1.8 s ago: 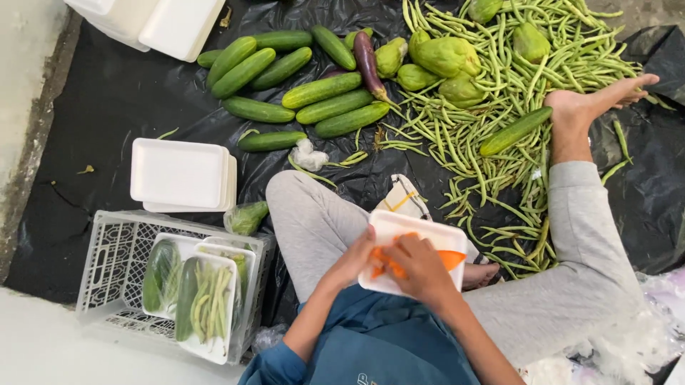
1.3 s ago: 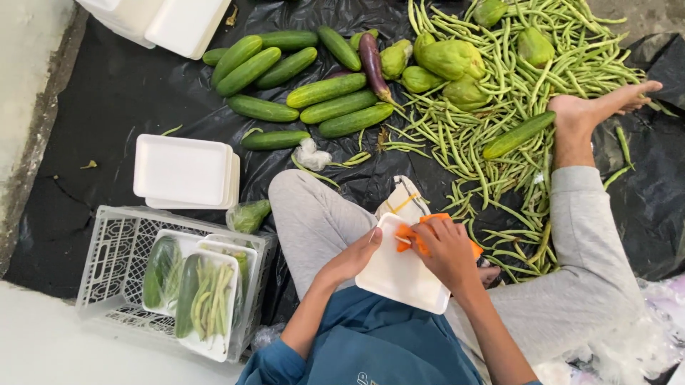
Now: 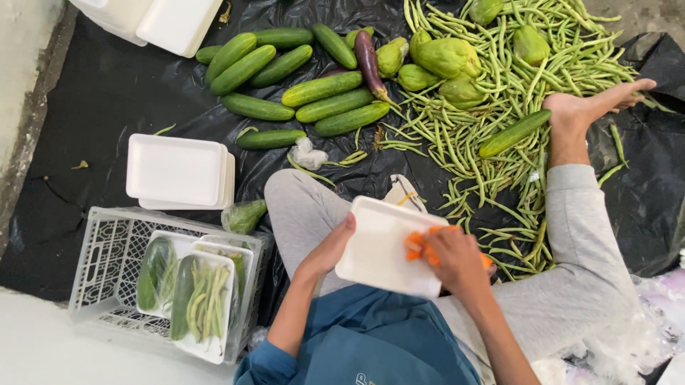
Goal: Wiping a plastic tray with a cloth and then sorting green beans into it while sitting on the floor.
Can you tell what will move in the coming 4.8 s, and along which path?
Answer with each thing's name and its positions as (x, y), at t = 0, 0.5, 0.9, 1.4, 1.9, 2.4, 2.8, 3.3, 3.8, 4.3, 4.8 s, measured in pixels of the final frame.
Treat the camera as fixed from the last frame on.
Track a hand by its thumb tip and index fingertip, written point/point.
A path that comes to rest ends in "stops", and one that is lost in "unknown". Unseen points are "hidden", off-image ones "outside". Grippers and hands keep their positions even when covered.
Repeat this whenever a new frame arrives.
white plastic tray: (392, 247) (402, 239) (404, 254) (415, 244) (415, 247) (420, 248) (424, 241) (423, 242) (423, 240) (424, 243) (426, 247)
orange cloth: (435, 246) (412, 270) (455, 243) (408, 241) (415, 234) (431, 237) (419, 232) (432, 223) (416, 242) (444, 227) (452, 225)
left hand: (352, 211)/(362, 213) (355, 209)/(366, 209) (366, 215)/(373, 217) (372, 216)/(380, 216) (378, 218)/(382, 215) (376, 225)/(381, 217) (389, 231)/(387, 213) (393, 235)/(384, 214) (386, 239)/(387, 216) (393, 242)/(384, 222) (400, 238)/(385, 223)
right hand: (424, 256)/(425, 238) (392, 276)/(391, 263) (438, 244)/(443, 232) (399, 265)/(392, 233) (411, 246)/(417, 225) (428, 247)/(430, 224) (414, 240)/(420, 223) (435, 233)/(436, 213) (394, 241)/(402, 236) (427, 222)/(437, 211) (444, 217)/(452, 210)

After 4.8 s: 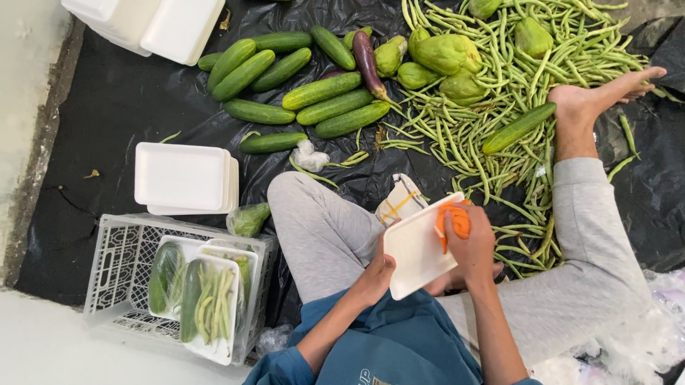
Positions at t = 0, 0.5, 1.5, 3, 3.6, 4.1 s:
white plastic tray: (426, 245) (423, 235) (406, 220) (394, 215) (380, 211) (407, 214)
orange cloth: (454, 222) (419, 240) (437, 231) (438, 233) (463, 246) (407, 237)
left hand: (398, 236)/(385, 222) (381, 230)/(377, 212) (364, 230)/(359, 209) (368, 211)/(366, 205) (350, 213)/(350, 193) (369, 181)/(387, 184)
right hand: (446, 215)/(453, 208) (399, 246)/(401, 228) (430, 247)/(430, 223) (435, 245)/(446, 218) (506, 225)/(479, 218) (408, 238)/(410, 231)

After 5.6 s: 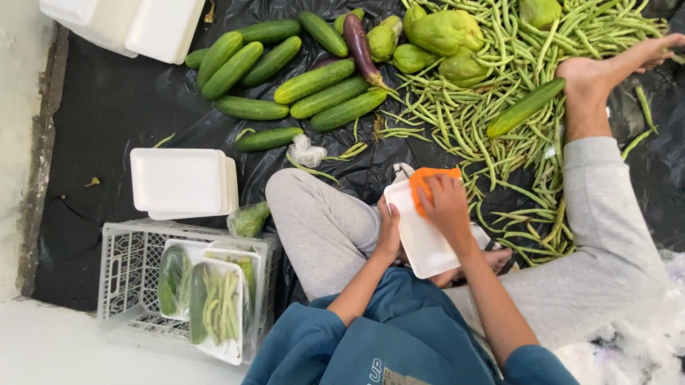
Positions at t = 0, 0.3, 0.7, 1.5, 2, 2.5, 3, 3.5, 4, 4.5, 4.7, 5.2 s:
white plastic tray: (424, 227) (429, 222) (437, 230) (431, 226) (427, 223) (427, 232) (418, 222) (425, 224) (419, 205) (400, 209) (401, 216) (412, 223)
orange cloth: (431, 187) (418, 197) (436, 190) (445, 199) (416, 210) (436, 217) (431, 227) (466, 220) (460, 227) (418, 235) (411, 237) (389, 227)
left hand: (391, 204)/(388, 192) (393, 202)/(386, 190) (393, 207)/(390, 195) (393, 206)/(390, 194) (388, 204)/(388, 192) (392, 199)/(395, 189) (400, 196)/(392, 198) (402, 253)/(380, 239) (385, 225)/(382, 220) (354, 194)/(360, 190) (362, 201)/(374, 199) (368, 209)/(367, 203)
right hand: (417, 188)/(425, 178) (401, 207)/(403, 192) (425, 197)/(427, 187) (427, 194)/(432, 190) (398, 218)/(405, 204) (419, 216)/(428, 196) (430, 219)/(437, 217) (472, 204)/(485, 195) (468, 212)/(471, 202) (422, 215)/(424, 204) (402, 222)/(413, 201) (380, 227)/(376, 213)

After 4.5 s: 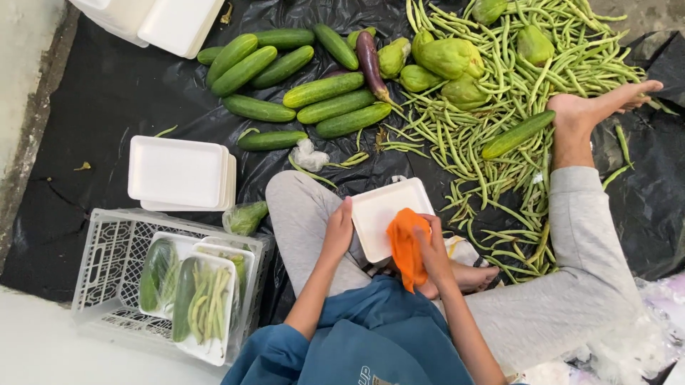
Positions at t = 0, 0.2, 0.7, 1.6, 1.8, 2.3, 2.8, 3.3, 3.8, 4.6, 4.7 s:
white plastic tray: (393, 219) (393, 226) (403, 234) (404, 237) (402, 236) (402, 236) (399, 236) (403, 233) (396, 236) (398, 237) (402, 237)
orange cloth: (408, 246) (401, 247) (381, 236) (384, 242) (409, 233) (399, 240) (426, 234) (387, 246) (416, 246) (419, 248) (408, 253)
left hand: (350, 200)/(355, 198) (358, 208)/(368, 207) (361, 217)/(359, 211) (364, 217)/(361, 213) (372, 212)/(361, 212) (366, 214)/(358, 214) (372, 215)/(361, 214) (369, 221)/(369, 216) (370, 219)/(365, 214) stops
right hand: (413, 227)/(415, 216) (394, 232)/(405, 213) (372, 235)/(369, 221) (375, 241)/(370, 221) (401, 227)/(400, 209) (386, 232)/(388, 214) (416, 225)/(420, 212) (375, 245)/(373, 224) (405, 229)/(412, 214) (405, 226)/(413, 213) (391, 232)/(394, 218)

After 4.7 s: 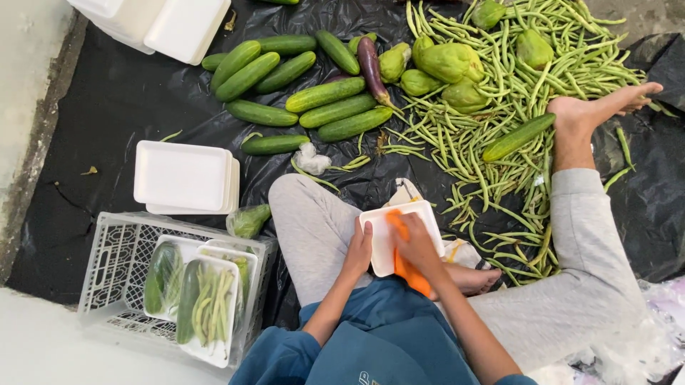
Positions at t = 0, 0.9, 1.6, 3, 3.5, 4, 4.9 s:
orange cloth: (408, 253) (420, 255) (415, 249) (411, 254) (417, 258) (397, 251) (401, 229)
right hand: (391, 232)/(393, 218) (410, 222)/(421, 212) (401, 223)/(406, 210) (397, 235)/(403, 215) (403, 243)/(408, 227) (383, 243)/(391, 221) (393, 232)/(397, 216)

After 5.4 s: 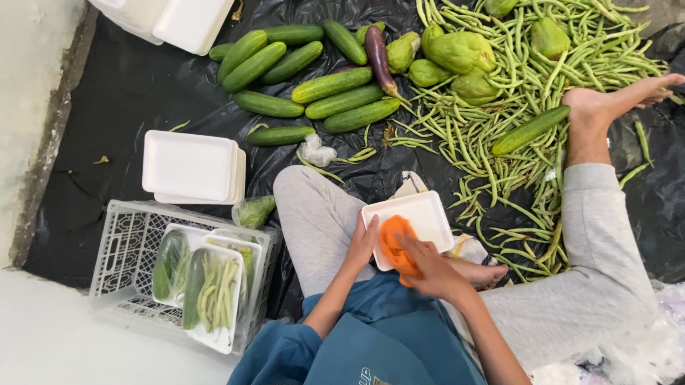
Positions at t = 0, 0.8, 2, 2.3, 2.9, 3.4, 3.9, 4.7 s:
white plastic tray: (408, 230) (432, 210) (403, 198) (408, 216) (407, 224) (412, 261) (408, 259) (403, 263)
orange cloth: (401, 247) (433, 260) (402, 268) (430, 244) (395, 267) (415, 247) (404, 240) (394, 243)
left hand: (378, 215)/(373, 206) (408, 223)/(396, 212) (390, 226)/(377, 214) (388, 230)/(375, 215) (396, 226)/(387, 209) (372, 217)/(396, 212) (411, 221)/(389, 209) (379, 220)/(388, 217)
right hand: (404, 280)/(396, 238) (418, 247)/(440, 238) (385, 257)/(388, 240) (420, 238)/(430, 224) (384, 267)/(382, 249) (407, 225)/(411, 219) (399, 231)/(405, 218) (387, 241)/(384, 227)

